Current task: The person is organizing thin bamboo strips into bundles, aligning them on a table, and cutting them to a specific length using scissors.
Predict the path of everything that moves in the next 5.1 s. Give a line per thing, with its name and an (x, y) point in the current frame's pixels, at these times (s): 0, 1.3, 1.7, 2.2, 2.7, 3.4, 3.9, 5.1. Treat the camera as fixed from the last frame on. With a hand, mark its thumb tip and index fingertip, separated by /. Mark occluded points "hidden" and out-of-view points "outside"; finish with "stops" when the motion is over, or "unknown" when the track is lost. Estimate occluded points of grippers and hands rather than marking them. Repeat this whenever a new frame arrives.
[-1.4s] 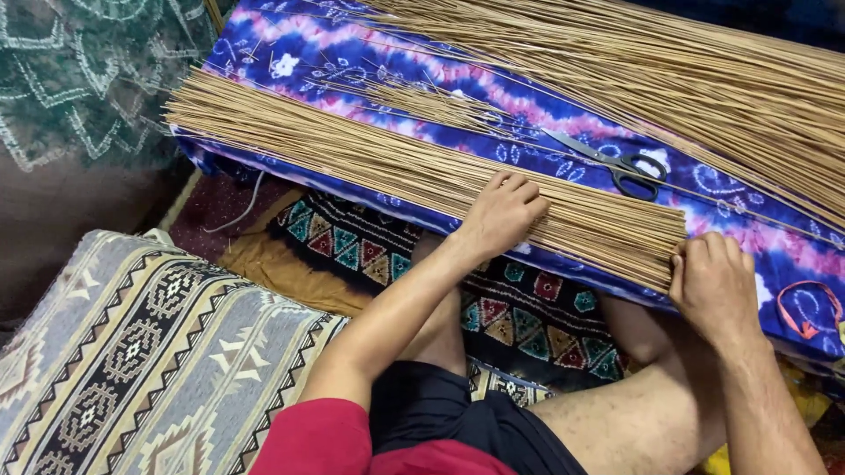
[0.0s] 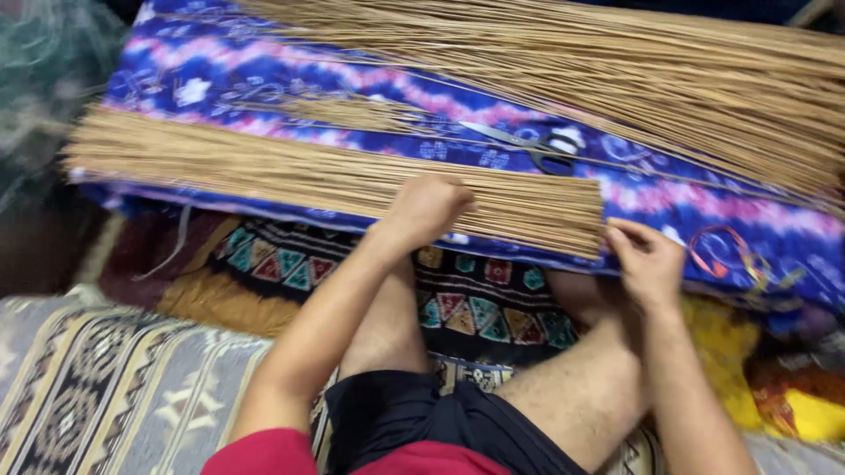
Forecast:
single bamboo strip: hidden (344, 197) (346, 196) (357, 200) (310, 172) (414, 204) (459, 220) (537, 260)
left hand: (471, 205)/(467, 207) (465, 213)/(466, 217) (468, 213)/(470, 216) (485, 222)/(484, 224) (511, 235)/(509, 242) (504, 230)/(497, 231) (510, 233)/(505, 236) (461, 214)/(455, 213)
right hand: (608, 233)/(611, 223) (604, 229)/(621, 217) (607, 231)/(622, 217) (620, 244)/(634, 231) (537, 254)/(536, 245) (578, 255)/(573, 250) (534, 246)/(531, 241) (537, 273)/(534, 264)

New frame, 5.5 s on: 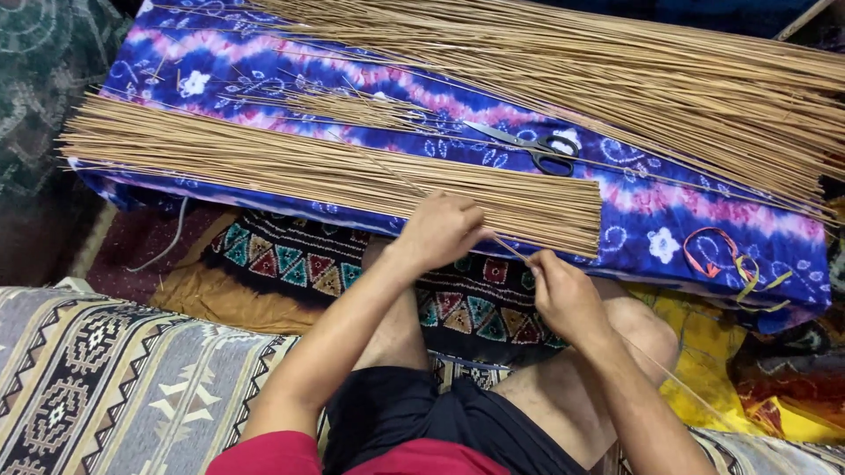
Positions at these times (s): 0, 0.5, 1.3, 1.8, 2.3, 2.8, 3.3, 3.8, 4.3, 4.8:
black-handled scissors: (531, 148) (531, 148) (531, 148) (531, 148) (531, 148) (530, 147) (536, 144) (521, 148) (477, 148) (475, 151)
single bamboo strip: (554, 274) (571, 313) (569, 318) (560, 325) (551, 319) (553, 315) (559, 327) (556, 329) (544, 324) (541, 324)
left hand: (489, 236)/(475, 228) (474, 227)/(467, 226) (428, 192)/(427, 169) (431, 157)/(445, 146) (431, 160)/(446, 152) (438, 161)/(452, 153) (443, 161)/(457, 152) (444, 161)/(458, 151) (442, 172)/(458, 161) (444, 173)/(459, 163)
right hand: (536, 273)/(529, 265) (522, 275)/(516, 259) (524, 262)/(511, 257) (515, 262)/(498, 260) (576, 158)/(571, 150) (564, 168)/(564, 155) (567, 164)/(569, 141) (526, 179)/(550, 171) (481, 177)/(527, 164) (479, 181)/(525, 166)

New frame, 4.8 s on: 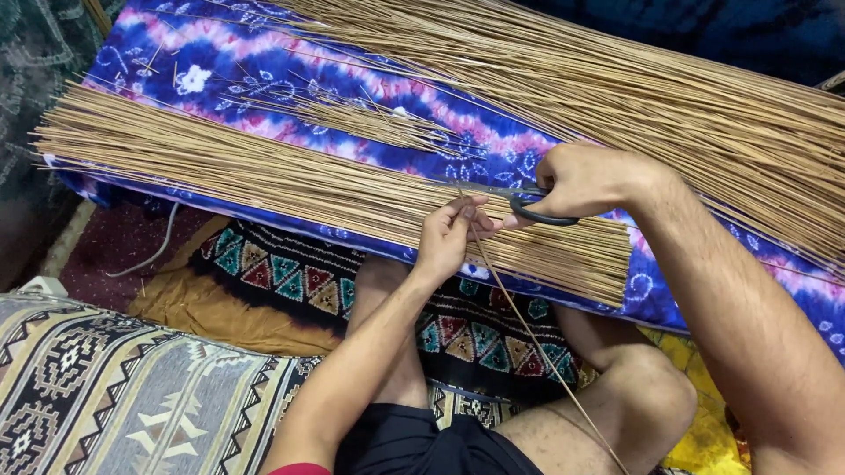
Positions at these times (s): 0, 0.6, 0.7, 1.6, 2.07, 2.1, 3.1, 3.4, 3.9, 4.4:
black-handled scissors: (508, 194) (508, 196) (508, 196) (535, 158) (563, 161) stops
single bamboo strip: (564, 383) (562, 382) (562, 382) (559, 382) (570, 395) (573, 394) (660, 360) (671, 360) (616, 324) (550, 284)
left hand: (467, 207)/(485, 197) (467, 206)/(486, 198) (468, 206)/(487, 199) (465, 209)/(484, 201) (459, 205)/(477, 196) (459, 205)/(477, 195) (407, 208)/(321, 192) (490, 279)/(500, 277) (480, 268)/(485, 271) (494, 279)/(496, 272)
right hand: (512, 229)/(562, 214) (517, 222)/(560, 217) (520, 220)/(562, 214) (544, 190)/(566, 181) (580, 177)/(600, 159) (575, 173)/(596, 160) (538, 289)/(531, 290) (526, 294)/(516, 291) (541, 297)/(527, 288) (537, 288)/(522, 282)

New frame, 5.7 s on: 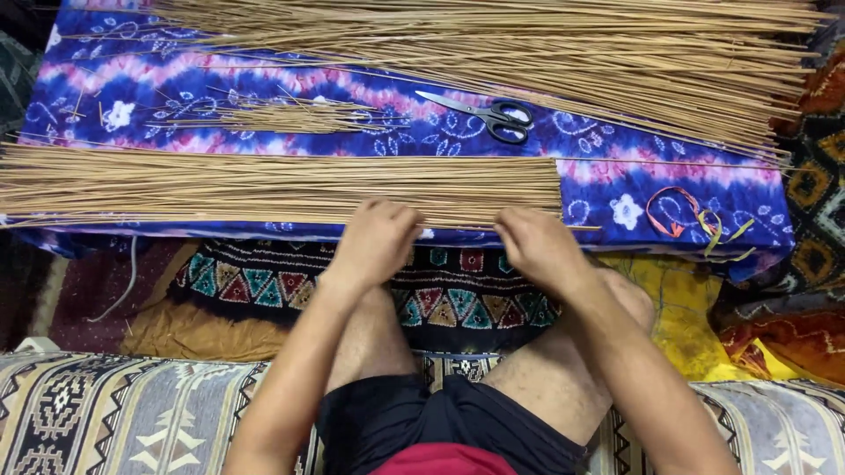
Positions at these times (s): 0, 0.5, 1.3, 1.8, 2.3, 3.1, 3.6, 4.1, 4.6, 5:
single bamboo strip: (317, 220) (294, 203) hidden hidden hidden hidden hidden hidden hidden hidden
very thin bamboo strip: (508, 157) (508, 157) (508, 157) (508, 157) (520, 157) (469, 153) (455, 207) (347, 220) (266, 211) (238, 196)
left hand: (419, 235)/(418, 228) (401, 207)/(401, 206) (414, 189)/(412, 186) (414, 194)/(415, 182) (420, 198)/(416, 182) (417, 203)/(414, 193) (444, 211)/(447, 208) (439, 213)/(441, 208) (414, 206)/(409, 205) (433, 204)/(424, 202)
right hand: (502, 233)/(496, 227) (557, 205)/(551, 196) (559, 192)/(566, 184) (560, 197)/(566, 190) (578, 166)/(578, 162) (569, 166)/(567, 159) (489, 215)/(482, 207) (524, 217)/(528, 215) (565, 209)/(566, 205) (552, 214)/(550, 206)

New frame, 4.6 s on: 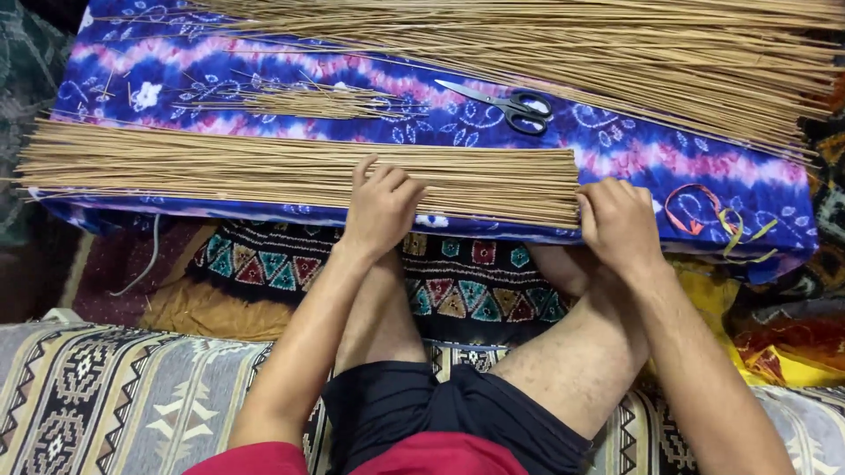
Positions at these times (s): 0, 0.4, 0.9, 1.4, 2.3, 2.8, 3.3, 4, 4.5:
very thin bamboo strip: (284, 189) (258, 173) hidden hidden hidden (324, 257) stops
split bamboo strip: hidden hidden hidden hidden hidden (306, 159) (327, 152) (312, 165) (375, 187)
left hand: (428, 190)/(424, 189) (448, 189)/(439, 187) (443, 171)/(437, 166) (418, 163)/(415, 160) (418, 165)/(414, 161) (409, 148)/(411, 148) (428, 152)/(429, 151) (431, 165)/(431, 168) (471, 193)/(467, 194)
right hand: (580, 199)/(581, 195) (567, 203)/(565, 195) (576, 184)/(576, 176) (576, 176)/(578, 170) (576, 165)/(581, 160) (585, 123)/(594, 111) (588, 155)/(603, 145) (571, 176)/(607, 156) (517, 210)/(506, 202)

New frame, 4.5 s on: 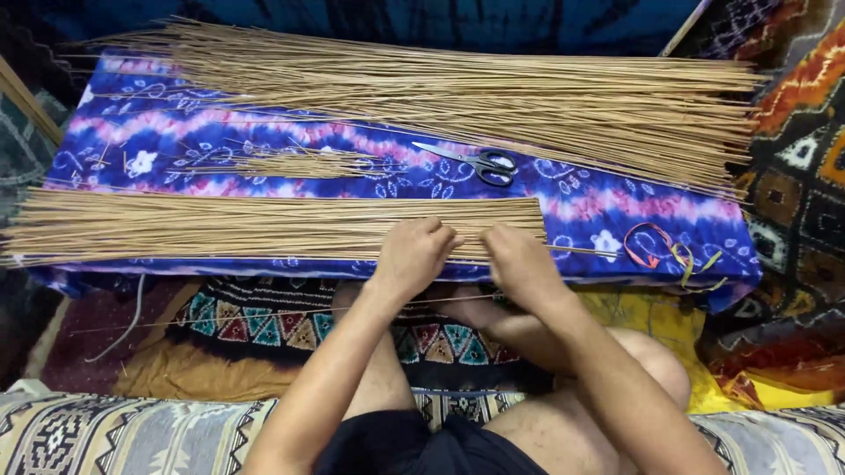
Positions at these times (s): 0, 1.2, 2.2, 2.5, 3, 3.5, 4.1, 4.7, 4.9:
black-handled scissors: (474, 161) (474, 161) (474, 161) (474, 161) (474, 161) (474, 161) (474, 170) (423, 205) (417, 205)
split bamboo strip: (363, 239) (566, 285) (551, 288) (545, 291) (507, 290) (491, 285) (484, 281) (479, 292) (494, 304)
left hand: (452, 240)/(448, 242) (417, 235)/(416, 235) (451, 244)/(449, 242) (405, 228)/(405, 218) (387, 203)/(396, 186) (378, 210)/(388, 201) (380, 213)/(385, 198) (401, 226)/(404, 212) (402, 226)/(407, 212)
right hand: (495, 254)/(484, 248) (517, 283)/(513, 276) (488, 265)/(474, 255) (499, 262)/(491, 260) (489, 275)/(475, 280) (499, 178)/(500, 174) (498, 186)/(503, 178) (431, 237)/(466, 217) (428, 230)/(458, 209)

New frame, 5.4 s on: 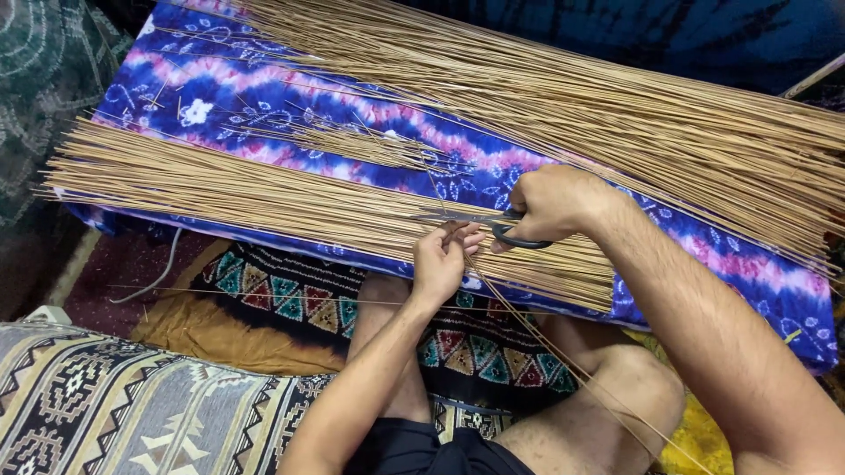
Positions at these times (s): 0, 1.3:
black-handled scissors: (491, 220) (567, 190)
split bamboo strip: (561, 359) (578, 386)
right hand: (498, 250)/(532, 230) (594, 198)/(588, 194)

